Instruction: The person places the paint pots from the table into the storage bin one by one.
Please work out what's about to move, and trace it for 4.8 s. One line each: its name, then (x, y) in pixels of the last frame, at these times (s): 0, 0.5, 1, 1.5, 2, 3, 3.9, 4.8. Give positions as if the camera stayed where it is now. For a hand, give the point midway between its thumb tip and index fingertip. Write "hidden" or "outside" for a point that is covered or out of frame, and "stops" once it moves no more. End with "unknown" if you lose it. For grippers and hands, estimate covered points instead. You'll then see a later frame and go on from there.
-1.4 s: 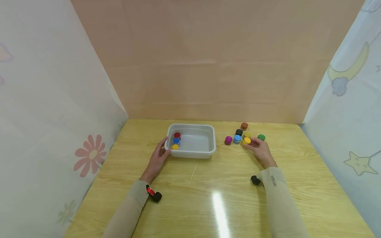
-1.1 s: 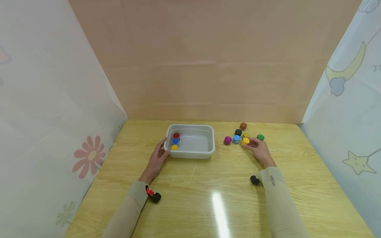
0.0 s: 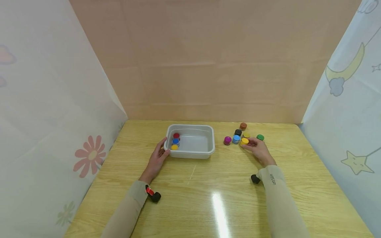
yellow paint pot: (245, 141) (245, 139) (242, 133) (235, 130) (220, 127) (195, 129) (187, 132) (187, 136)
right hand: (248, 143) (248, 140) (246, 133) (239, 130) (224, 127) (196, 130) (187, 133) (188, 137)

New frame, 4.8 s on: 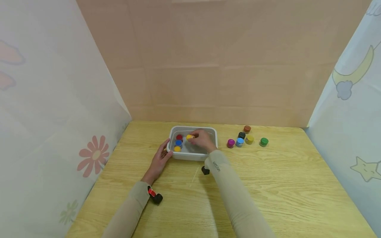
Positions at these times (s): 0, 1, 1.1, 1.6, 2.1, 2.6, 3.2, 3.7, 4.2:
right hand: (191, 139) (188, 141) (188, 141) (188, 140) (189, 140) (189, 140) (194, 136) (214, 131) (240, 133)

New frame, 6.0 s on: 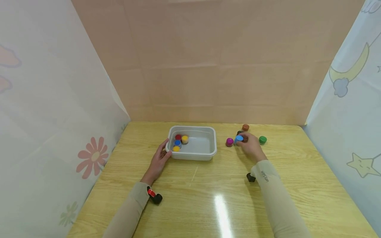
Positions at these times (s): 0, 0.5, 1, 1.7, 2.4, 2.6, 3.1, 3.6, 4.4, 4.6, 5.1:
light blue paint pot: (239, 139) (239, 132) (237, 128) (233, 130) (227, 129) (224, 129) (219, 131) (210, 133) (196, 136) (193, 137) (189, 141)
right hand: (242, 139) (243, 132) (240, 127) (233, 129) (228, 127) (225, 127) (219, 128) (211, 132) (196, 136) (194, 137) (188, 143)

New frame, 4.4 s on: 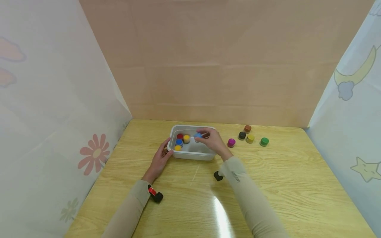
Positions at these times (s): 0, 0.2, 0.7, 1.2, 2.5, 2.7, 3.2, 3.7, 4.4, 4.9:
light blue paint pot: (198, 136) (195, 137) (190, 141) (188, 143) stops
right hand: (198, 136) (195, 136) (190, 142) (188, 144) (207, 132) (217, 128) (238, 129) (237, 138) (234, 144) (235, 142)

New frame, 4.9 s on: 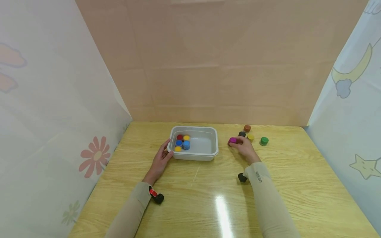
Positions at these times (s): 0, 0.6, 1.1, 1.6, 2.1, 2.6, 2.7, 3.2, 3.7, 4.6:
magenta paint pot: (233, 141) (236, 139) (236, 137) (236, 136) (235, 135) (232, 135) (231, 135) (226, 135) (220, 134) (202, 135)
right hand: (235, 142) (239, 138) (239, 136) (238, 134) (237, 134) (236, 132) (235, 132) (230, 130) (225, 130) (207, 133)

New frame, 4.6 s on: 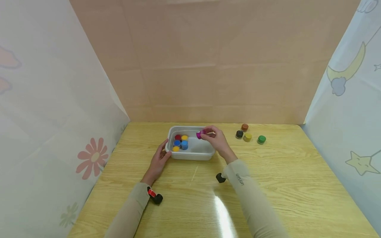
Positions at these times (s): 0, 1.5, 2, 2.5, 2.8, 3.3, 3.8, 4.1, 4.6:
magenta paint pot: (200, 135) (186, 147) (185, 149) stops
right hand: (205, 133) (186, 150) (186, 151) (186, 150) (189, 145) (216, 134) (257, 127) (269, 132) (266, 138)

